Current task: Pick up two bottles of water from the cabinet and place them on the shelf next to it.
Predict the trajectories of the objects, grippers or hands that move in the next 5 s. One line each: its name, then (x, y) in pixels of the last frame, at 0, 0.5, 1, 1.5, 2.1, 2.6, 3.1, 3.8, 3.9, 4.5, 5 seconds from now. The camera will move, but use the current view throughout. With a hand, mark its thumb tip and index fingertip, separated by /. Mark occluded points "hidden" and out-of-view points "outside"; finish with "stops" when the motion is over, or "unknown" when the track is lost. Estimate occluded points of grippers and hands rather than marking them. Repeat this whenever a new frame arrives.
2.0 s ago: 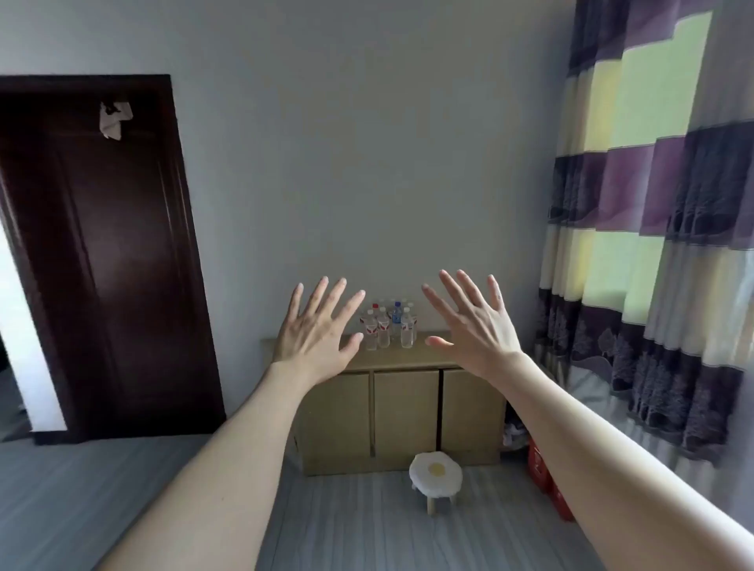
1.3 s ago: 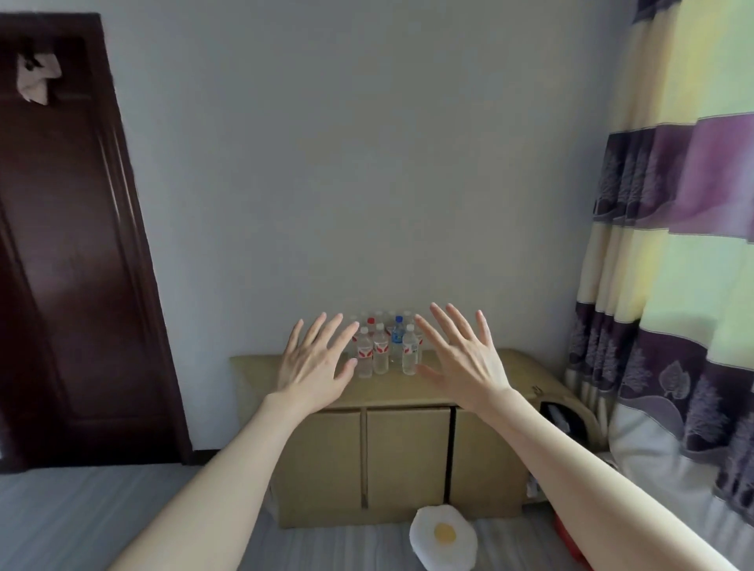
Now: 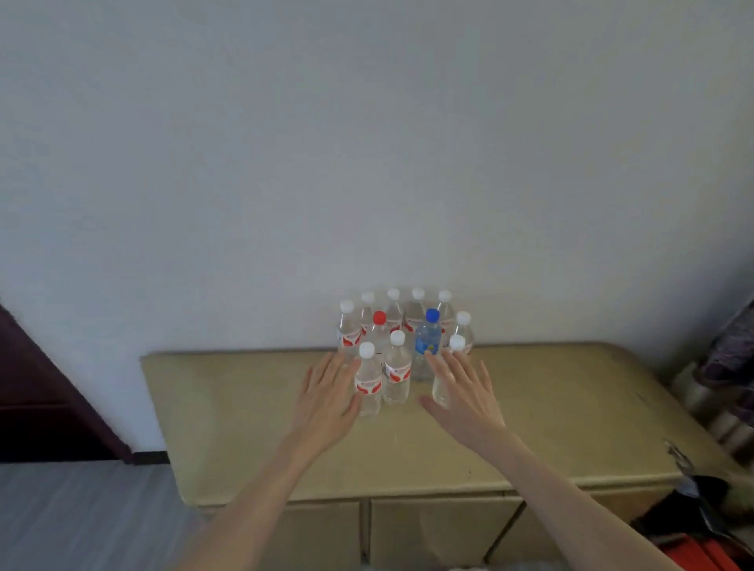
clear water bottle with white cap and red-white label: (369, 381) (369, 381) (369, 384) (380, 411) outside hidden hidden hidden hidden hidden hidden
clear water bottle with white cap and red-white label: (397, 369) (397, 369) (398, 374) (432, 418) outside hidden hidden hidden hidden hidden hidden
left hand: (357, 397)/(356, 364) (364, 364)/(363, 334) (372, 358)/(371, 344) (391, 355)/(395, 364) outside unknown
right hand: (420, 391)/(430, 345) (397, 353)/(403, 328) (389, 349)/(400, 343) (432, 382)/(446, 377) outside unknown

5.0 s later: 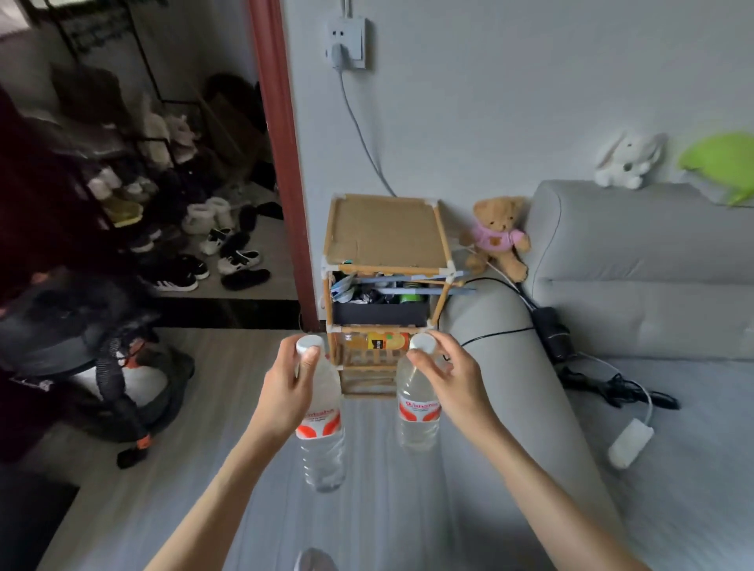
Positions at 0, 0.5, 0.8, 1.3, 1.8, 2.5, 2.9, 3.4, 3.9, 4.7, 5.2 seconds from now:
clear water bottle with white cap and red-white label: (319, 418) (351, 243) (358, 189) (372, 171) (377, 153) (373, 162) (373, 162) (372, 161) (370, 178) stops
clear water bottle with white cap and red-white label: (418, 398) (406, 228) (403, 171) (408, 152) (398, 148) (395, 152) (396, 155) (395, 153) (395, 179) (394, 174) (392, 171)
left hand: (312, 342)/(314, 341) (351, 201)/(352, 205) (362, 146)/(358, 154) (372, 146)/(370, 147) (382, 132)/(375, 137) (382, 151)/(379, 139) (381, 149)/(371, 141) (376, 153)/(368, 137) (373, 197)/(366, 179) (371, 195)/(363, 181) (377, 195)/(359, 182)
right hand: (408, 352)/(415, 336) (401, 204)/(408, 204) (405, 150)/(410, 151) (401, 139)/(404, 146) (391, 143)/(396, 139) (393, 148)/(397, 138) (395, 152)/(400, 142) (393, 157)/(400, 149) (386, 202)/(396, 200) (386, 201)/(396, 191) (385, 198)/(403, 190)

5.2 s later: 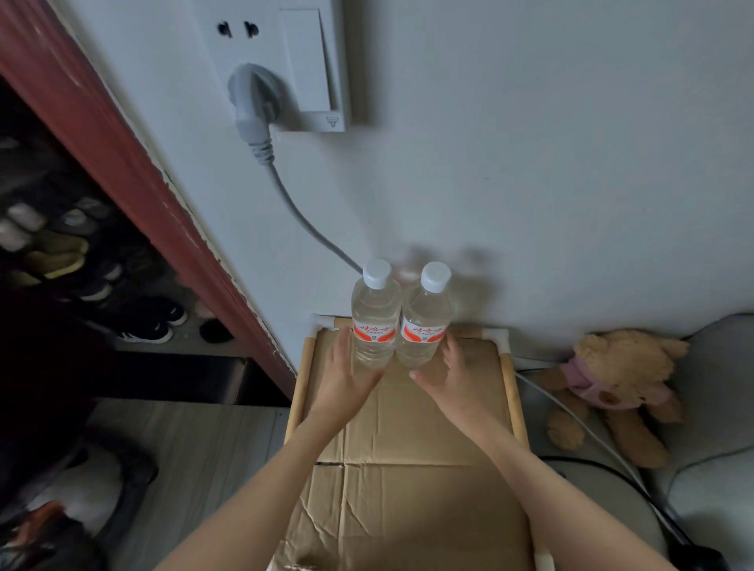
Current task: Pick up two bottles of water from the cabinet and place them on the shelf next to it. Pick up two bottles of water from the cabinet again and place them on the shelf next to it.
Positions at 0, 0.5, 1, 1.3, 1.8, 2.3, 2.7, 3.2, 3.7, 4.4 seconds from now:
left hand: (388, 366)/(354, 322) outside/(198, 518) unknown
right hand: (404, 371)/(442, 329) (322, 510)/(314, 438) unknown

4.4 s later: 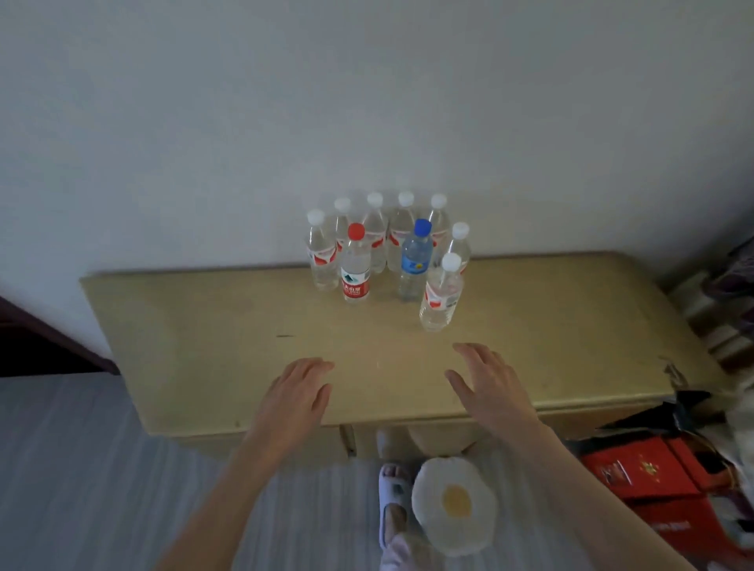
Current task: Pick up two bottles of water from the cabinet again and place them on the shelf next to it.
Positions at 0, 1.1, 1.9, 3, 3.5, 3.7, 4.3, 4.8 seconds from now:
clear water bottle with white cap and red-white label: (442, 293) (444, 300) (480, 429) hidden hidden hidden hidden hidden
clear water bottle with white cap and red-white label: (455, 251) (457, 265) (554, 554) hidden hidden hidden hidden hidden
left hand: (329, 386)/(329, 375) (457, 271)/(453, 258) (539, 410)/(549, 398) unknown
right hand: (449, 371)/(455, 344) (459, 249)/(468, 239) (602, 552)/(627, 558) unknown

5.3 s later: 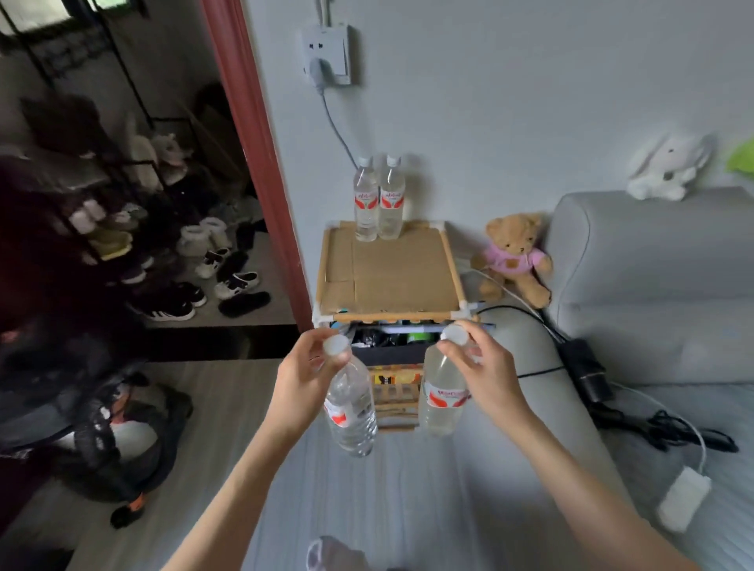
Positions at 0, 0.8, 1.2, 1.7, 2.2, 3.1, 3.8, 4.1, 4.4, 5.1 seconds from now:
clear water bottle with white cap and red-white label: (349, 401) (359, 264) (357, 261) (359, 258) (361, 258) (363, 257) (360, 258) (358, 269) stops
clear water bottle with white cap and red-white label: (445, 385) (420, 180) (423, 167) (422, 170) (420, 172) (421, 175) (419, 180) (420, 189) stops
left hand: (349, 352)/(343, 334) (363, 189)/(359, 178) (366, 182)/(360, 170) (378, 182)/(366, 173) (374, 187)/(362, 175) (383, 187)/(367, 180) (385, 219)/(364, 191) (378, 246)/(364, 225) stops
right hand: (436, 344)/(444, 329) (419, 175)/(425, 174) (418, 174)/(421, 166) (418, 172)/(425, 166) (416, 174)/(422, 167) (415, 187)/(430, 178) (422, 197)/(425, 176) (413, 221)/(424, 209) (416, 232)/(423, 221) (413, 227)/(420, 215)

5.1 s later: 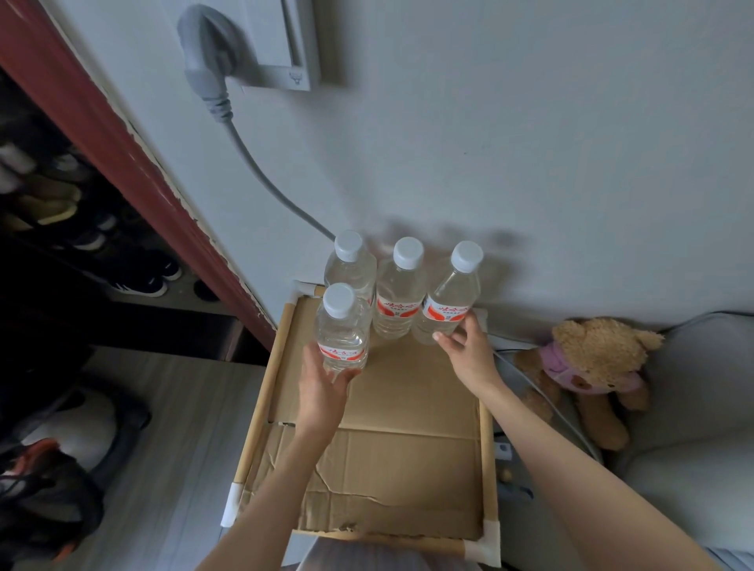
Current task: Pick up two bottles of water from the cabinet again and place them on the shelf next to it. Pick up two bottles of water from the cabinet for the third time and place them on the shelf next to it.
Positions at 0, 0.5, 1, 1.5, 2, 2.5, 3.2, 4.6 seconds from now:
clear water bottle with white cap and red-white label: (342, 336) (343, 325) (345, 321) (346, 316) (348, 303) (348, 303) hidden hidden
left hand: (354, 369)/(334, 344) (360, 369)/(333, 327) (359, 370)/(330, 329) (360, 373)/(326, 331) (245, 538)/(230, 496) outside unknown
right hand: (431, 334)/(448, 304) (430, 332)/(450, 304) (432, 333)/(451, 308) (421, 340)/(452, 310) (371, 461)/(366, 413) outside unknown

